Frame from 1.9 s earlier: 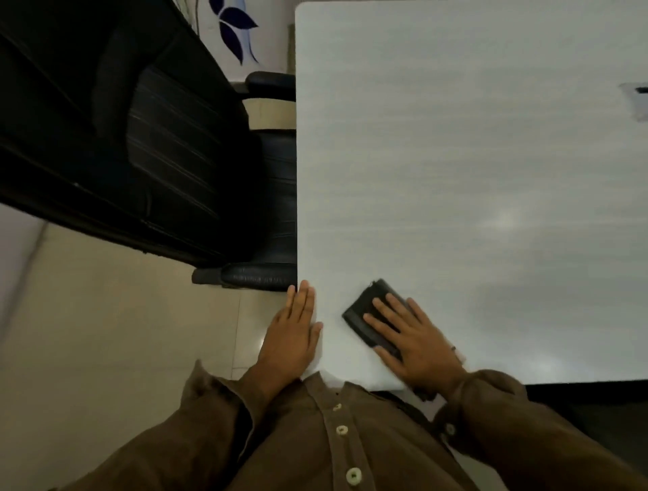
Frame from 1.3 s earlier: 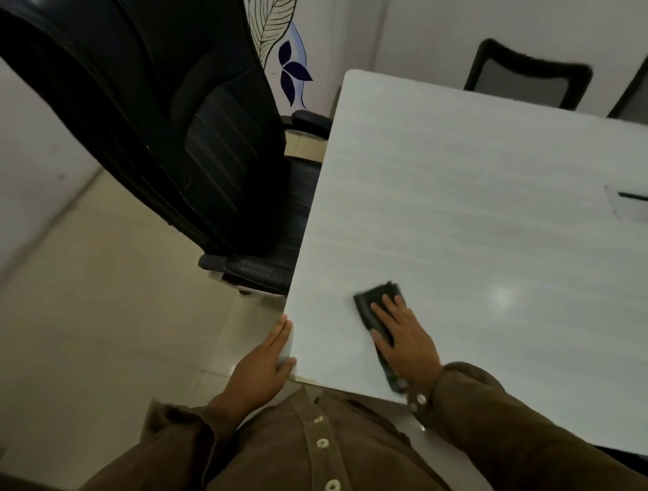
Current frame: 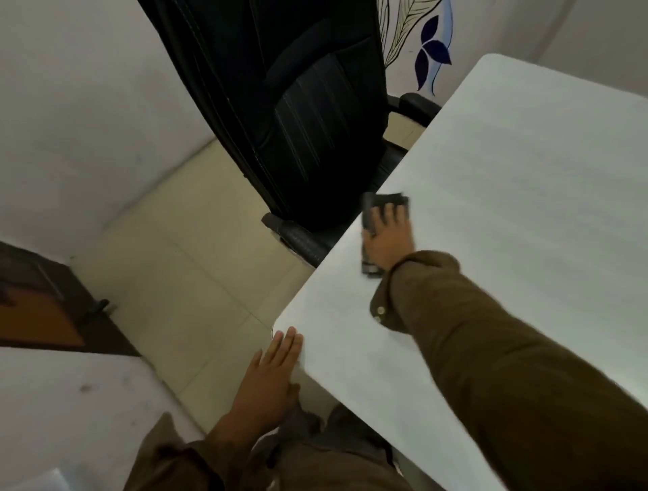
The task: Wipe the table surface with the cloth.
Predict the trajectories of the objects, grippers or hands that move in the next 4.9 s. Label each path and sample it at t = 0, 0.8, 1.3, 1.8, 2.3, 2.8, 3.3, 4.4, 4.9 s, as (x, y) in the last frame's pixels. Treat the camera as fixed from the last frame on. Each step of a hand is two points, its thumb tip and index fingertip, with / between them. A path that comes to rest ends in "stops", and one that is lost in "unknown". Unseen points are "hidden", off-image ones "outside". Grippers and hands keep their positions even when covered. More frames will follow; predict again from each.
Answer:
folded dark green cloth: (385, 232) (431, 428) (486, 426) (458, 343) (528, 455) (580, 490) outside outside outside
left hand: (300, 379)/(295, 331) (357, 403)/(355, 366) (354, 400)/(354, 354) (354, 401)/(352, 356) (417, 434)/(420, 388) (446, 454)/(426, 400) (491, 483)/(453, 429) outside/(547, 490) outside/(547, 490)
right hand: (365, 228)/(378, 215) (412, 437)/(419, 395) (466, 435)/(461, 392) (433, 339)/(444, 316) (485, 429)/(524, 402) (526, 466)/(557, 430) (642, 388)/outside outside outside

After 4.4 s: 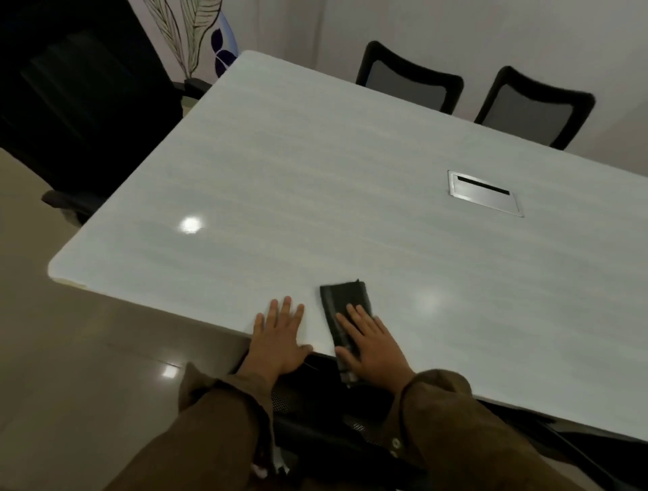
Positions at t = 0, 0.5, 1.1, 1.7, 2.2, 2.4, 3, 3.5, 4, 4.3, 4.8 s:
folded dark green cloth: (351, 328) (389, 323) (389, 271) (419, 324) (442, 327) (479, 317) (475, 339) (476, 357) (498, 361) (530, 305) (502, 342)
left hand: (310, 342)/(300, 301) (322, 335)/(298, 299) (319, 334)/(303, 301) (371, 362)/(361, 320) (396, 343)/(374, 310) (437, 355)/(402, 319) (420, 354)/(400, 316) (424, 364)/(415, 332) (462, 379)/(451, 345) (476, 382)/(453, 346) (462, 379)/(452, 345)
right hand: (336, 346)/(339, 313) (380, 344)/(375, 313) (376, 280)/(378, 262) (402, 335)/(403, 306) (437, 344)/(425, 322) (476, 331)/(464, 308) (478, 364)/(463, 334) (474, 384)/(458, 352) (498, 386)/(479, 355) (523, 315)/(510, 298) (502, 366)/(485, 339)

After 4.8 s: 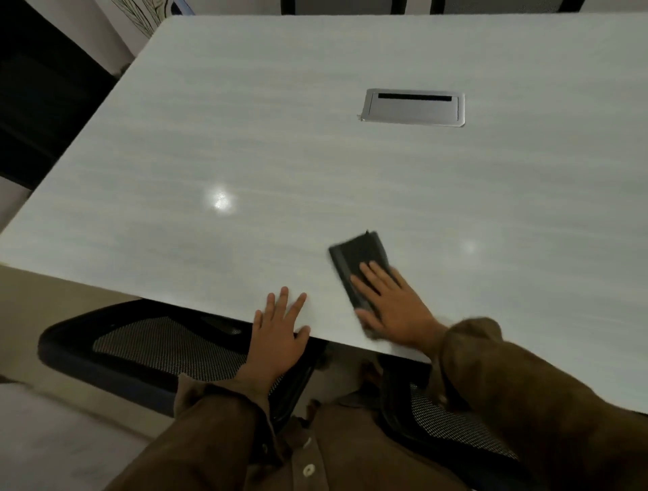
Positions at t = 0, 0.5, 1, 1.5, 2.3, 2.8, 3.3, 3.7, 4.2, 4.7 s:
folded dark green cloth: (371, 283) (408, 300) (427, 305) (483, 208) (503, 298) (534, 307) (578, 219) (552, 310) (636, 348) (640, 346)
left hand: (306, 324)/(301, 290) (356, 336)/(352, 298) (391, 332)/(375, 294) (402, 334)/(381, 293) (458, 358)/(443, 310) (456, 355)/(442, 310) (455, 350)/(439, 309) (472, 365)/(442, 322) (571, 395)/(552, 344) (591, 374)/(551, 327)
right hand: (359, 309)/(357, 282) (387, 316)/(396, 284) (412, 324)/(411, 290) (460, 221)/(469, 198) (478, 314)/(483, 279) (512, 328)/(508, 292) (555, 236)/(556, 212) (547, 347)/(527, 310) (623, 383)/(613, 330) (621, 375)/(602, 324)

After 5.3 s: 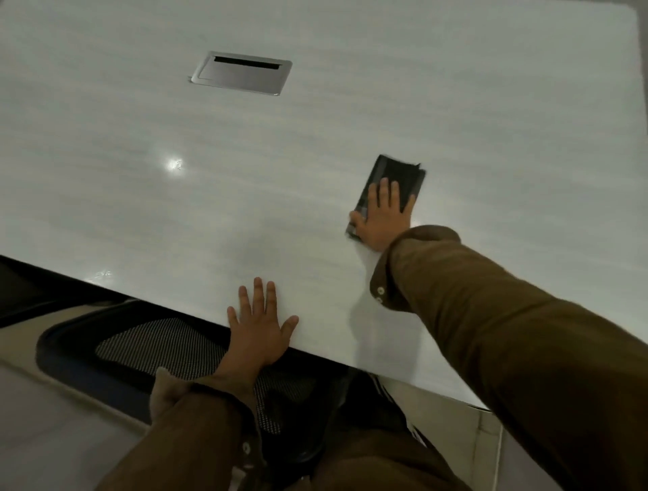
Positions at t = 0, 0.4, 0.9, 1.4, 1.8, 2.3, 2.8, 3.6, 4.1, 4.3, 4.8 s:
folded dark green cloth: (388, 200) (402, 332) (404, 342) (435, 319) (470, 198) (456, 318) (502, 354) (581, 354) (532, 254) (562, 338) (607, 369)
left hand: (295, 314)/(268, 282) (316, 311)/(299, 274) (346, 322)/(329, 282) (386, 313)/(358, 272) (388, 310)/(359, 277) (392, 307)/(362, 273) (444, 376)/(416, 320) (461, 349)/(437, 311) (480, 340)/(443, 304) (516, 361)/(489, 325) (523, 375)/(496, 326)
right hand: (354, 212)/(374, 187) (393, 363)/(381, 326) (387, 363)/(380, 320) (417, 343)/(407, 303) (446, 218)/(447, 191) (434, 344)/(427, 308) (472, 361)/(477, 322) (555, 369)/(545, 330) (507, 267)/(506, 236) (539, 357)/(530, 320) (576, 368)/(584, 333)

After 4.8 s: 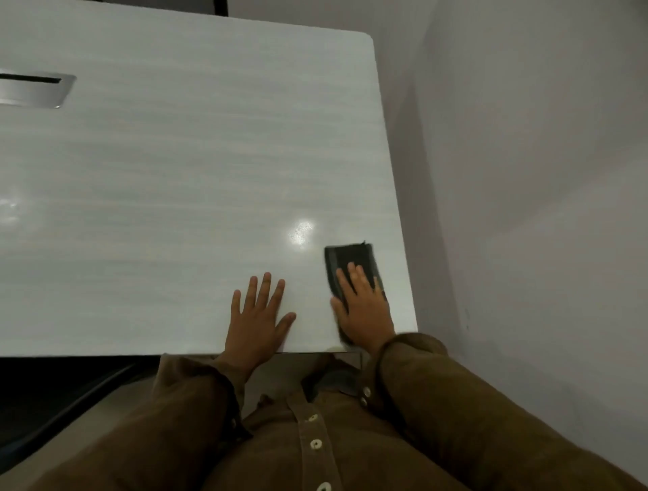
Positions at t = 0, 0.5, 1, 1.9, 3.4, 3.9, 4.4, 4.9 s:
folded dark green cloth: (357, 292) (370, 264) (358, 202) (332, 177) (313, 102) (288, 191) (260, 193) (257, 103)
left hand: (292, 313)/(279, 281) (298, 277)/(283, 253) (284, 202)/(261, 205) (267, 176)/(249, 161) (197, 169)/(186, 155) (193, 172)/(187, 158) (158, 174)/(152, 160) (159, 175)/(152, 159)
right hand: (336, 297)/(343, 269) (350, 271)/(356, 245) (339, 212)/(345, 191) (319, 186)/(320, 165) (297, 106)/(305, 94) (274, 200)/(279, 183) (237, 203)/(234, 180) (227, 97)/(245, 86)

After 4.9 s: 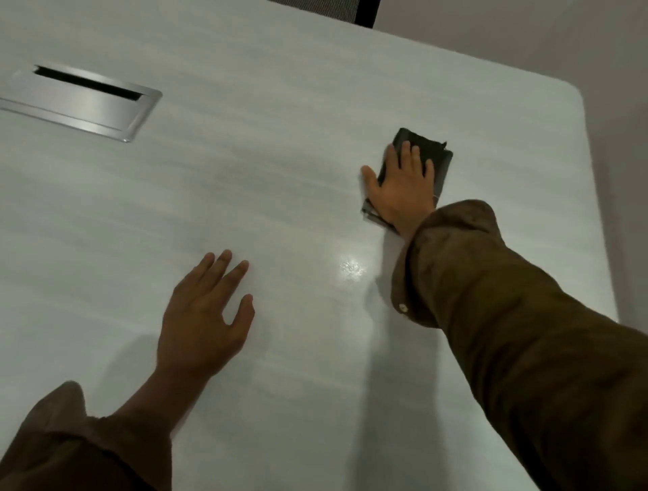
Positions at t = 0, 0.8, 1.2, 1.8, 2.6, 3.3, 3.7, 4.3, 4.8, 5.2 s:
folded dark green cloth: (408, 181) (323, 286) (323, 280) (330, 159) (196, 250) (182, 260) (241, 139) (133, 271) (71, 275) (84, 240)
left hand: (247, 297)/(240, 261) (234, 316)/(240, 277) (126, 297)/(122, 260) (128, 290)/(121, 254) (119, 301)/(127, 262) (10, 271)/(20, 229) (18, 266)/(19, 226) (18, 270)/(26, 234) outside outside
right hand: (368, 168)/(393, 150) (285, 268)/(323, 240) (284, 267)/(313, 236) (301, 147)/(326, 131) (155, 248)/(187, 213) (156, 270)/(161, 231) (208, 131)/(235, 115) (96, 268)/(135, 231) (40, 279)/(66, 237) (61, 250)/(71, 211)

